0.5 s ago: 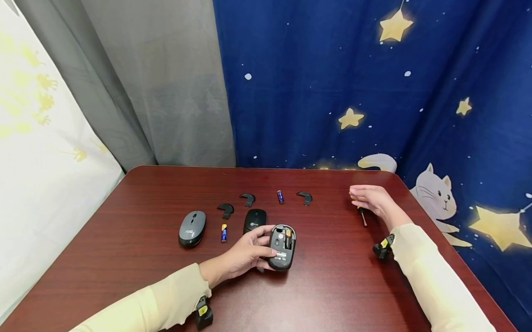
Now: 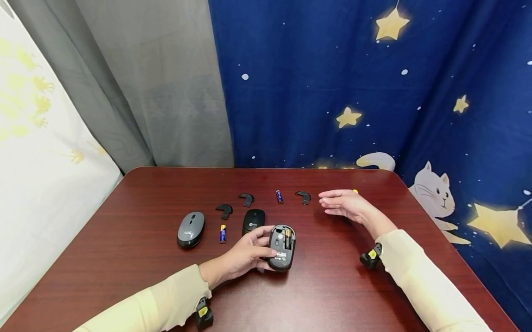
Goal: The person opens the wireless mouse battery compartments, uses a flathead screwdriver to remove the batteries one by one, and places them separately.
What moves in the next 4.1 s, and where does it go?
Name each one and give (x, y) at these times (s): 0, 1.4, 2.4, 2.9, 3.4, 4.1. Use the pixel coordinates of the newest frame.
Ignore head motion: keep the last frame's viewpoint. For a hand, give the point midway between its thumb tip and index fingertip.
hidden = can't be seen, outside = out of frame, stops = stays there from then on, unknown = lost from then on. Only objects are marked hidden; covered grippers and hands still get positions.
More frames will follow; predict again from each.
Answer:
black and gold battery: (288, 239) (287, 242) (289, 243) (290, 240) (294, 226) (311, 204)
right hand: (317, 198) (283, 235) (284, 240) (285, 235) (290, 218) (304, 196)

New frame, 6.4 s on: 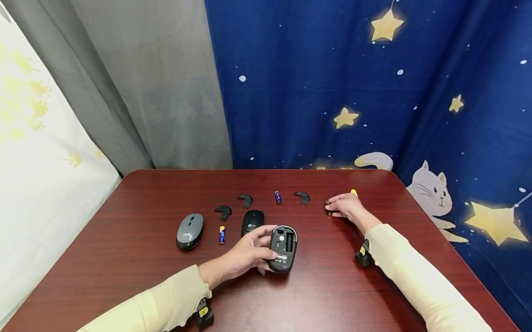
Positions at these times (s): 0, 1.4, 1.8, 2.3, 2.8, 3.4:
black wireless mouse with grey underside: (283, 248) (292, 256) (290, 254) (284, 257) stops
left hand: (274, 243) (287, 262) (286, 267) (281, 274) (277, 276) (275, 277)

